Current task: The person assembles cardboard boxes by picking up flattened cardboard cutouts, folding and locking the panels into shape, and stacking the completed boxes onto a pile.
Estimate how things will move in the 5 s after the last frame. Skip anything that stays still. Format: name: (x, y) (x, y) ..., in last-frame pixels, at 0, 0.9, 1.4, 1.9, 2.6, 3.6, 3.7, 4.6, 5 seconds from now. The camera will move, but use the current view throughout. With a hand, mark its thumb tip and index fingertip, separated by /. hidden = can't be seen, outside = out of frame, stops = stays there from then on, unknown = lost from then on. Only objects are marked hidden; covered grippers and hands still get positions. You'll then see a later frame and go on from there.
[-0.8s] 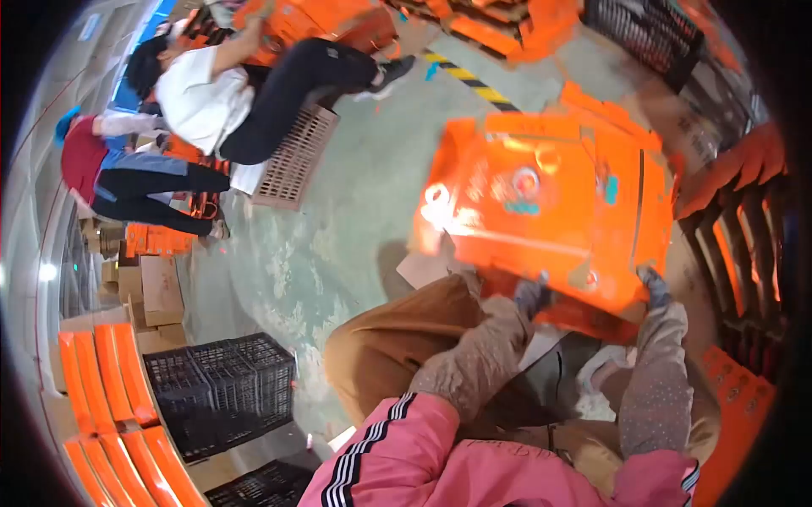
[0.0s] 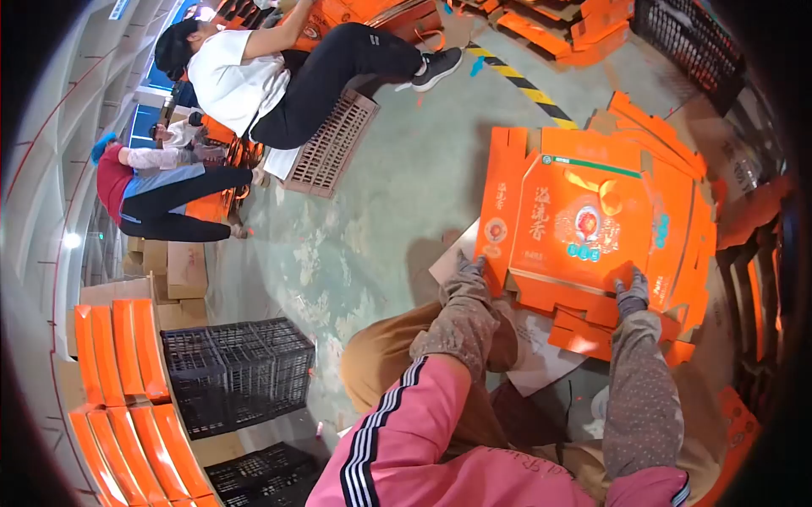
orange printed cardboard box: (571, 226) (595, 280) (555, 471) (651, 287) (661, 269) (658, 275) (659, 287) (659, 300) (661, 301)
left hand: (491, 258)/(484, 253) (366, 412)/(381, 355) (224, 434)/(292, 385) (517, 223)/(481, 205) (549, 298)/(507, 184) (565, 213)/(544, 165) (576, 222)/(550, 165) (593, 249)/(606, 213) (590, 261)/(602, 198)
right hand: (619, 283)/(636, 266) (671, 310)/(666, 302) unknown

